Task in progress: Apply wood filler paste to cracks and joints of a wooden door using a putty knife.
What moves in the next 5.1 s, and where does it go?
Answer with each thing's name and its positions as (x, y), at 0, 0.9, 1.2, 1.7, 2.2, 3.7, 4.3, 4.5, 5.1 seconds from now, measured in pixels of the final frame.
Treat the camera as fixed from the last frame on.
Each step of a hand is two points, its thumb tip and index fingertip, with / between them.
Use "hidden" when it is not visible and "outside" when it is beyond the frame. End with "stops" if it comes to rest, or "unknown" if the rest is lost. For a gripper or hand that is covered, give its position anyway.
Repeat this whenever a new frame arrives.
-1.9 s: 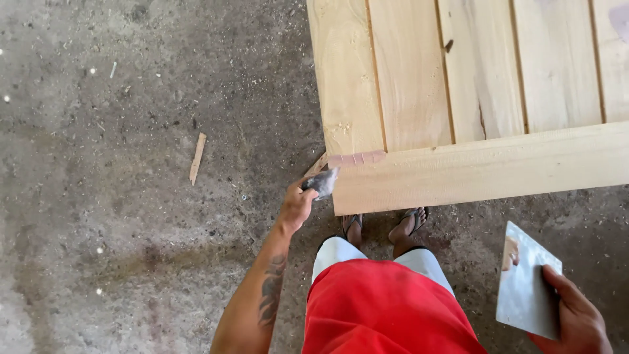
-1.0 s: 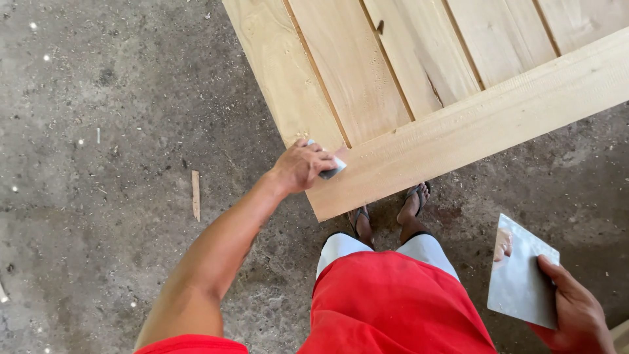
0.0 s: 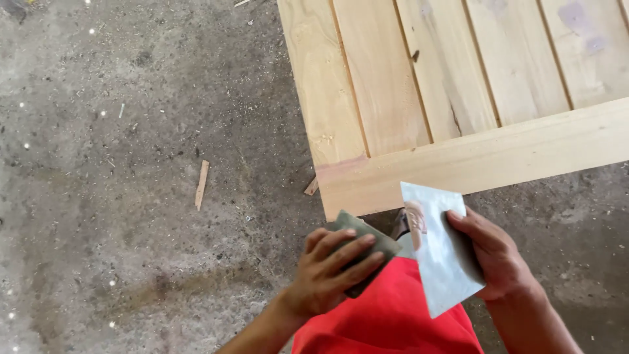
small metal putty scraper: (360, 252) (304, 130) (313, 130) (303, 134) (344, 177) (342, 93) (355, 108) (361, 107) (357, 123)
large metal plate with filler paste: (441, 246) (507, 224) (527, 252) (513, 239) (482, 224) (482, 266) (434, 297) (432, 293) (414, 261)
left hand: (365, 271)/(378, 253) (296, 137)/(307, 129) (302, 135)/(312, 124) (298, 136)/(303, 128) (333, 182)/(349, 166) (328, 94)/(351, 93) (351, 112)/(366, 110) (350, 102)/(366, 106) (351, 115)/(367, 123)
right hand: (456, 214)/(431, 210) (523, 187)/(509, 189) (539, 231)/(532, 232) (524, 218)/(517, 226) (492, 202)/(479, 205) (502, 251)/(489, 247) (459, 286)/(448, 286) (457, 284)/(447, 284) (438, 250)/(427, 243)

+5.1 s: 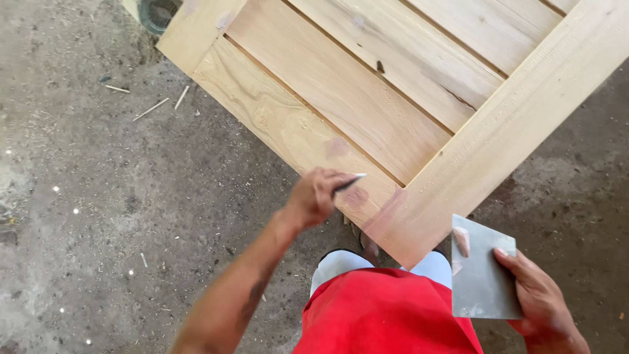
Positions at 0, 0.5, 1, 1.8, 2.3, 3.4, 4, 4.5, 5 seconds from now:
small metal putty scraper: (346, 183) (422, 265) (421, 266) (326, 128) (337, 148) (361, 256) (372, 252) (348, 156) (364, 182)
large metal plate with filler paste: (486, 269) (469, 261) (467, 260) (471, 290) (456, 293) (428, 282) (459, 267) (515, 261) (514, 266)
left hand: (337, 181)/(355, 176) (426, 286)/(446, 270) (418, 296)/(444, 277) (316, 133)/(325, 123) (324, 155)/(340, 147) (353, 275)/(377, 267) (360, 266)/(392, 257) (342, 169)/(347, 149) (365, 192)/(361, 172)
right hand: (501, 248)/(483, 242) (486, 232)/(457, 221) (476, 229)/(452, 229) (493, 274)/(480, 266) (478, 276)/(467, 268) (449, 260)/(428, 246) (474, 240)/(456, 235) (533, 239)/(519, 239) (527, 244)/(513, 247)

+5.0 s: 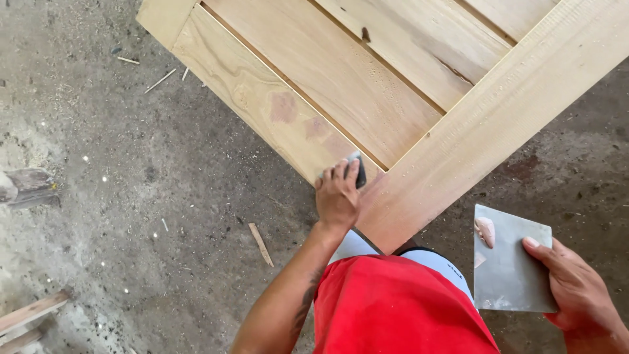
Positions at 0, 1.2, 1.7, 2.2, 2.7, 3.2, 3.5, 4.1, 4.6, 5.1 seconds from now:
small metal putty scraper: (355, 169) (425, 266) (341, 258) (318, 256) (283, 115) (297, 140) (294, 121) (336, 233) (280, 245) (277, 252)
large metal plate with filler paste: (514, 261) (471, 265) (443, 252) (403, 253) (461, 244) (456, 253) (444, 250) (404, 236) (395, 241) (391, 249)
left hand: (355, 180)/(352, 159) (419, 285)/(446, 267) (339, 278)/(363, 263) (312, 281)/(340, 267) (273, 126)/(288, 111) (297, 150)/(307, 135) (284, 131)/(296, 115) (330, 252)/(346, 236) (270, 263)/(296, 252) (271, 276)/(301, 263)
right hand: (530, 238)/(517, 239) (486, 239)/(466, 232) (453, 223)/(436, 221) (407, 219)/(395, 219) (474, 219)/(468, 217) (471, 233)/(467, 232) (460, 226)/(454, 227) (419, 211)/(404, 203) (409, 208)/(396, 194) (399, 211)/(390, 207)

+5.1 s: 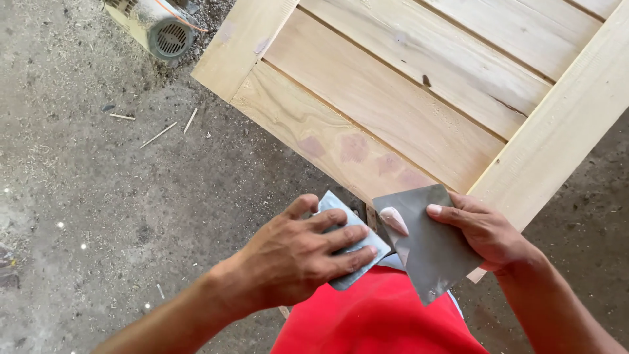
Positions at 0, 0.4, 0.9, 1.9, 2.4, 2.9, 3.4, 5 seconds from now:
small metal putty scraper: (347, 241) (325, 225) (226, 99) (258, 129) (273, 139) (360, 216) (377, 249) (255, 114)
large metal plate with filler paste: (428, 241) (439, 234) (506, 259) (494, 259) (473, 250) (442, 233) (442, 242) hidden
left hand: (345, 264)/(372, 248) (329, 242)/(350, 234) (218, 109)/(226, 95) (249, 135)/(256, 122) (268, 147)/(269, 131) (347, 229)/(375, 212) (373, 272)/(395, 254) (254, 124)/(252, 108)
right hand: (433, 204)/(419, 204) (446, 199)/(431, 200) (511, 247)/(506, 247) (503, 247)/(499, 247) (479, 233)/(481, 235) (448, 195)/(431, 197) (444, 207)/(423, 207) unknown

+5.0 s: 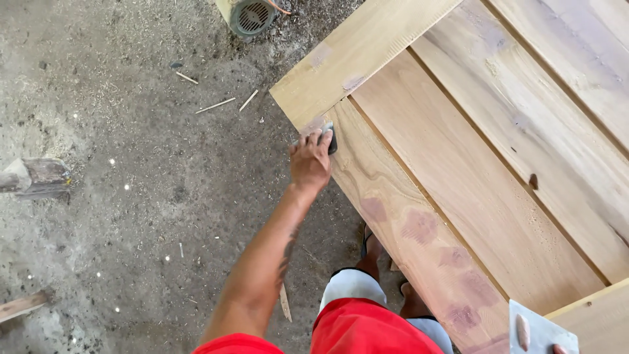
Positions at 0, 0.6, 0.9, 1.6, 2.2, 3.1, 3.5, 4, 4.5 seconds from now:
small metal putty scraper: (327, 139) (358, 144) (458, 317) (337, 127) (337, 129) (429, 225) (390, 216) (346, 115) (314, 163)
large metal plate with filler paste: hidden (514, 322) (506, 345) (538, 343) (518, 332) (474, 291) (523, 293) (531, 333) (524, 324)
left hand: (323, 149)/(326, 130) (344, 159)/(360, 144) (436, 347)/(480, 342) (336, 135)/(350, 123) (332, 134)/(335, 119) (409, 249)/(434, 220) (383, 237)/(405, 230) (333, 115)/(348, 115) (304, 161)/(315, 163)

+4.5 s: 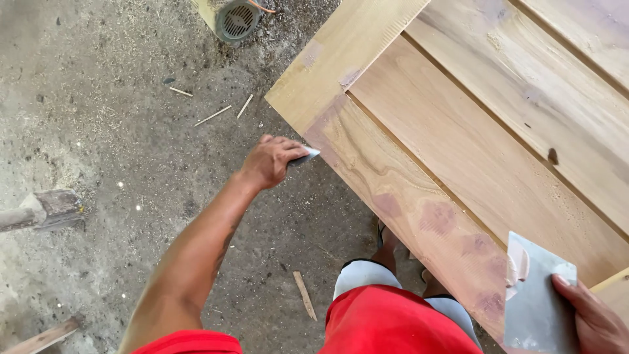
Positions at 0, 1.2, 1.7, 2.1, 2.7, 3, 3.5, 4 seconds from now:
small metal putty scraper: (305, 154) (446, 350) (300, 156) (302, 120) (315, 143) (333, 173) (303, 105) (340, 158)
large metal plate with filler paste: (540, 294) (501, 317) (573, 317) (583, 328) (567, 323) (561, 321) (564, 322) (549, 319)
left hand: (294, 154)/(306, 155) outside (293, 173)/(308, 148) (290, 133)/(304, 113) (305, 161)/(314, 141) (318, 186)/(331, 166) (293, 121)/(300, 99) (327, 168)/(338, 151)
right hand: (558, 276)/(543, 272) (523, 285)/(494, 279) (597, 298)/(590, 292) (597, 322)/(587, 313) (580, 317)/(577, 314) (575, 314)/(571, 311) (627, 317)/(615, 312) (565, 306)/(562, 304)

